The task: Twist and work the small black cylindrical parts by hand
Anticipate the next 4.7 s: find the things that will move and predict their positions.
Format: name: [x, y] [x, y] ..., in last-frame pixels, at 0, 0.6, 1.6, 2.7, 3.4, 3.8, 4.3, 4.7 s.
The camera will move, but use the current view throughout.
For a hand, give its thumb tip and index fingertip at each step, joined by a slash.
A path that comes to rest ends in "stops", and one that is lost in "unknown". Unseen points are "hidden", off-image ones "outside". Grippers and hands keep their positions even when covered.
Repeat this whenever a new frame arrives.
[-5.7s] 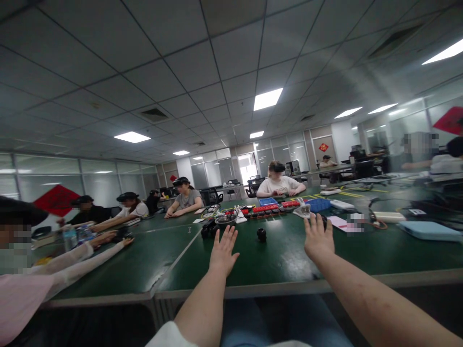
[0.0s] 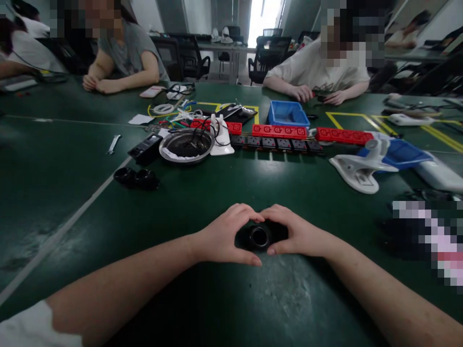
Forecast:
black cylindrical threaded body: [258, 243] [258, 235] [258, 228] [258, 230] [256, 226] [255, 227] stops
black ring-shaped cap nut: [259, 236] [261, 229] [259, 220] stops
left hand: [261, 266]/[265, 221] [263, 247]/[260, 221] [255, 233]/[262, 211] [258, 240]/[261, 219] [256, 233]/[261, 211] [259, 236]/[253, 215] [255, 238]/[263, 216] [259, 240]/[255, 218]
right hand: [267, 254]/[252, 222] [250, 255]/[255, 224] [259, 240]/[252, 219] [258, 240]/[257, 228] [261, 236]/[253, 219] [251, 236]/[261, 224] [265, 236]/[251, 214] [250, 246]/[257, 223]

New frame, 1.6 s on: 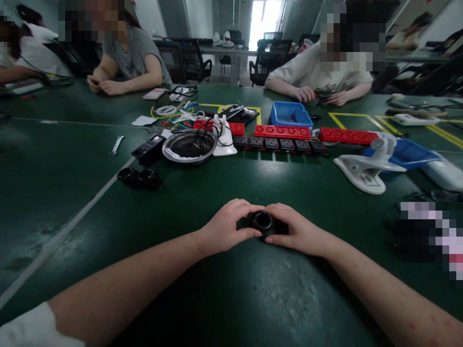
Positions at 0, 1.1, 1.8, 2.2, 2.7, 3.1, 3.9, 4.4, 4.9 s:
left hand: [260, 234]/[266, 211] [263, 241]/[265, 219] [260, 234]/[265, 212] [263, 237]/[257, 215] [260, 239]/[267, 216] [264, 241]/[259, 219] [264, 242]/[261, 207] [264, 239]/[266, 215] [268, 246]/[263, 207]
right hand: [264, 241]/[256, 220] [263, 242]/[261, 229] [266, 237]/[257, 220] [255, 238]/[265, 225] [269, 237]/[255, 214] [255, 248]/[261, 224] [275, 220]/[273, 209] [263, 240]/[262, 224] [265, 245]/[261, 206]

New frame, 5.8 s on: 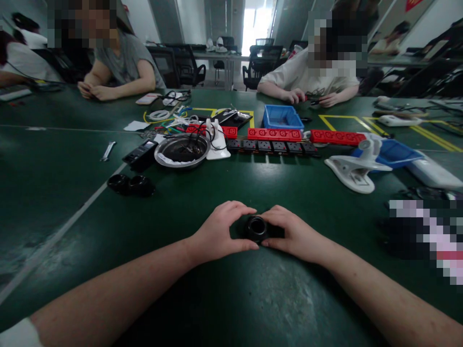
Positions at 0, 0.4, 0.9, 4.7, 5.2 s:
left hand: [257, 248]/[256, 214] [259, 244]/[254, 221] [255, 245]/[261, 220] [261, 246]/[239, 196] [259, 249]/[249, 201]
right hand: [263, 242]/[253, 228] [256, 243]/[265, 231] [263, 244]/[257, 233] [404, 246]/[385, 213] [273, 262]/[266, 216]

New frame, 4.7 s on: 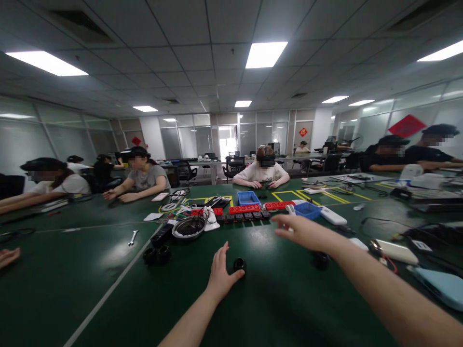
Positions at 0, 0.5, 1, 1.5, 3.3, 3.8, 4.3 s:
black cylindrical threaded body: [239, 269] [239, 269] [240, 273] [252, 290] [249, 292] [246, 294] [248, 290]
black ring-shaped cap nut: [239, 263] [239, 263] [241, 268] [252, 284] stops
left hand: [240, 270]/[225, 243] [240, 275]/[231, 247] [242, 282]/[243, 262] [258, 305]/[256, 277] [253, 300]/[250, 277] stops
right hand: [276, 241]/[274, 233] [249, 281]/[243, 257] [248, 287]/[242, 272] [257, 305]/[253, 289] unknown

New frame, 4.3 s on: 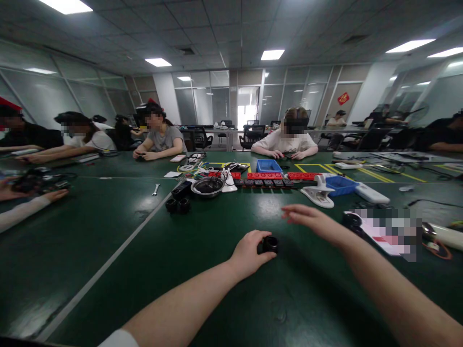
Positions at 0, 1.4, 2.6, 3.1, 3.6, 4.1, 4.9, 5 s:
black cylindrical threaded body: [268, 248] [266, 247] [268, 246] [266, 247] [245, 230] [171, 223] [165, 218] [168, 217]
black ring-shaped cap nut: [271, 243] [266, 242] [267, 241] [269, 239] [278, 224] [276, 232] [272, 236] [271, 236]
left hand: [274, 256]/[273, 236] [270, 255]/[271, 237] [269, 253]/[265, 238] [269, 256]/[263, 246] [249, 237]/[242, 231] [181, 224]/[170, 226] [173, 219]/[164, 220] [175, 220]/[163, 217]
right hand: [288, 221]/[282, 215] [272, 259]/[268, 249] [266, 262]/[269, 242] [264, 250]/[265, 235] [277, 228]/[274, 213] [275, 238]/[270, 224] [270, 245]/[267, 225] [270, 246]/[267, 225]

